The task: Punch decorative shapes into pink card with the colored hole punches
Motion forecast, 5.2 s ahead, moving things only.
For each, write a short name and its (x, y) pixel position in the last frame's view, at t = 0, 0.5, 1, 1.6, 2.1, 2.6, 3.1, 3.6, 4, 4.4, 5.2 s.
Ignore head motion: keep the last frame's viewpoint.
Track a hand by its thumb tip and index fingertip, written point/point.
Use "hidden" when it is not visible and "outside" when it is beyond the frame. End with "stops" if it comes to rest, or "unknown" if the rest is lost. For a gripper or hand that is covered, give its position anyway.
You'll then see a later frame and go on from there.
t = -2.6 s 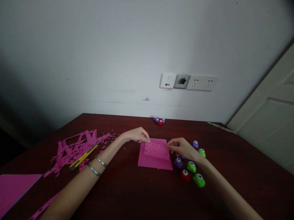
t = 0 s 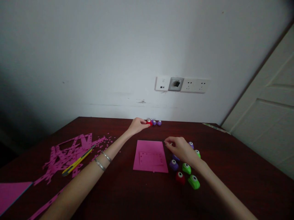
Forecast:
small punched pink card: (151, 159) (151, 159) (151, 159) (151, 159) (151, 159) (151, 159) (151, 159) (149, 151) (151, 153) (151, 154) (154, 154)
red hole punch: (149, 123) (148, 135) (150, 140) (154, 140) (163, 147) (167, 161) (167, 163) (167, 161) (169, 159) stops
left hand: (151, 125)/(148, 127) (148, 138)/(146, 138) (151, 142)/(151, 142) (145, 147)/(152, 147) (143, 150)/(143, 150) (146, 160)/(143, 153) (145, 158)/(143, 155) (142, 149)/(142, 149) (143, 151)/(143, 151) (144, 151)/(144, 151) (146, 153)/(147, 153)
right hand: (167, 143)/(164, 145) (159, 143)/(156, 139) (154, 148)/(151, 137) (151, 144)/(152, 139) (162, 150)/(161, 144) (168, 164)/(169, 161) (170, 167)/(170, 161) (168, 165)/(170, 162) (169, 163)/(172, 159) stops

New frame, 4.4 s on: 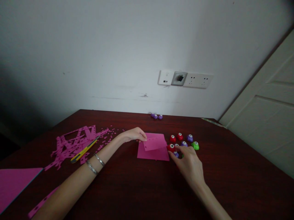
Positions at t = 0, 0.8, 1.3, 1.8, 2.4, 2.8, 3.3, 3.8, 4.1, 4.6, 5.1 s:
small punched pink card: (155, 144) (157, 144) (158, 146) (155, 149) (153, 150) (153, 151) (153, 151) (153, 150) stops
red hole punch: (171, 148) (171, 148) (169, 149) (162, 153) (160, 155) stops
left hand: (147, 142)/(147, 142) (149, 144)/(149, 143) (150, 145)/(150, 145) (147, 146)/(147, 146) (147, 144)/(147, 142) (151, 151)/(151, 148) (152, 152)/(152, 149) (151, 150)/(152, 148) (156, 141)/(153, 143) (164, 146)/(156, 153) (164, 155)/(154, 153)
right hand: (171, 151)/(174, 149) (172, 151)/(174, 148) (171, 152)/(173, 149) (163, 156)/(165, 154) (161, 160)/(165, 157) (161, 159)/(164, 156) (161, 158)/(164, 157) (162, 156)/(164, 152) (163, 149)/(168, 156) (158, 150)/(169, 158) (161, 152)/(167, 159)

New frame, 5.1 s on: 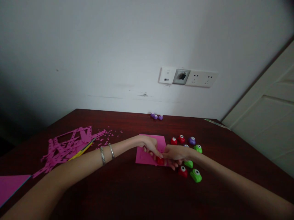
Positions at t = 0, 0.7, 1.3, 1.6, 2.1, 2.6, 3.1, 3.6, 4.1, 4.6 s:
small punched pink card: (148, 155) (148, 155) (151, 155) (151, 155) (151, 155) (153, 145) (153, 143) (152, 140) (151, 144) (152, 147)
red hole punch: (160, 161) (160, 161) (160, 161) (160, 158) (160, 159) (162, 152) (163, 148) (160, 151) (186, 138) (195, 135)
left hand: (165, 160)/(154, 158) (163, 164)/(155, 159) (154, 150)/(150, 148) (152, 152)/(148, 149) (153, 152)/(148, 149) (153, 138)/(151, 138) (155, 139)/(153, 140) (154, 137)/(152, 138) (154, 141)/(151, 142) (153, 146)/(151, 146)
right hand: (161, 156)/(167, 166) (163, 158)/(167, 165) (160, 155)/(168, 164) (158, 157)/(166, 164) (159, 158)/(164, 164) (160, 152)/(165, 155) (161, 149)/(166, 151) (159, 153)/(163, 154) (178, 137)/(185, 143) (191, 134)/(196, 139)

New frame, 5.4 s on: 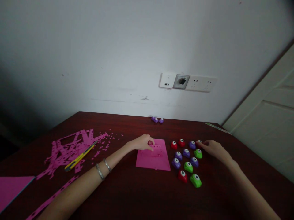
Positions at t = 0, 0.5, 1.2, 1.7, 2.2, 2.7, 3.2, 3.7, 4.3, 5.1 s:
purple hole punch: (153, 119) (153, 119) (153, 119) (152, 118) (153, 118) (157, 137) (159, 141) (160, 142) (161, 142) (164, 158)
left hand: (154, 151)/(155, 148) (150, 127)/(149, 126) (154, 119)/(152, 121) (153, 120)/(152, 121) (154, 120)/(151, 122) (157, 141)/(156, 139) (159, 145)/(159, 140) (159, 145)/(159, 142) (158, 146)/(159, 141) (146, 154)/(144, 148)
right hand: (197, 142)/(202, 147) (193, 136)/(195, 142) (182, 141)/(184, 147) (182, 141)/(184, 147) (177, 144)/(179, 151) (165, 144)/(163, 142) (161, 144)/(158, 141) (160, 143)/(160, 143) (160, 144)/(161, 146) (165, 161)/(165, 162)

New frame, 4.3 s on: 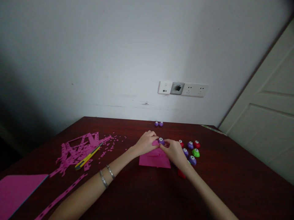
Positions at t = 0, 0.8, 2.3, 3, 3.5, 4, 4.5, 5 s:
small punched pink card: (154, 152) (152, 150) (156, 145) (157, 147) (158, 147) (158, 151) (157, 155) (157, 155)
purple hole punch: (161, 141) (165, 156) (168, 152) (168, 154) (169, 153) (166, 156) (163, 160) (162, 160)
left hand: (159, 145)/(160, 141) (148, 154)/(146, 149) (151, 144)/(151, 145) (151, 146)/(151, 146) (153, 147)/(152, 147) (153, 149)/(153, 150) (151, 152)/(151, 153) (152, 152)/(152, 153)
right hand: (161, 143)/(161, 146) (166, 159)/(166, 160) (168, 155)/(168, 157) (167, 155)/(169, 160) (168, 155)/(170, 161) (166, 159)/(167, 163) (164, 162)/(167, 166) (165, 164)/(166, 168)

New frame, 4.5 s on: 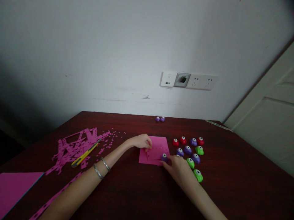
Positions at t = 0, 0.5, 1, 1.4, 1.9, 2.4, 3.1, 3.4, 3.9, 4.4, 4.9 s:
left hand: (152, 149)/(152, 151) (152, 149)/(152, 150) (152, 149)/(152, 150) (152, 149)/(153, 150) (154, 154)/(155, 152) (158, 146)/(153, 150) (169, 154)/(158, 158) (169, 157)/(157, 161) (168, 158)/(158, 163) (167, 156)/(157, 158) (154, 155)/(148, 152)
right hand: (165, 160)/(168, 164) (166, 162)/(167, 166) (166, 162)/(167, 164) (166, 161)/(166, 165) (170, 160)/(169, 161) (167, 152)/(173, 163) (160, 155)/(167, 162) stops

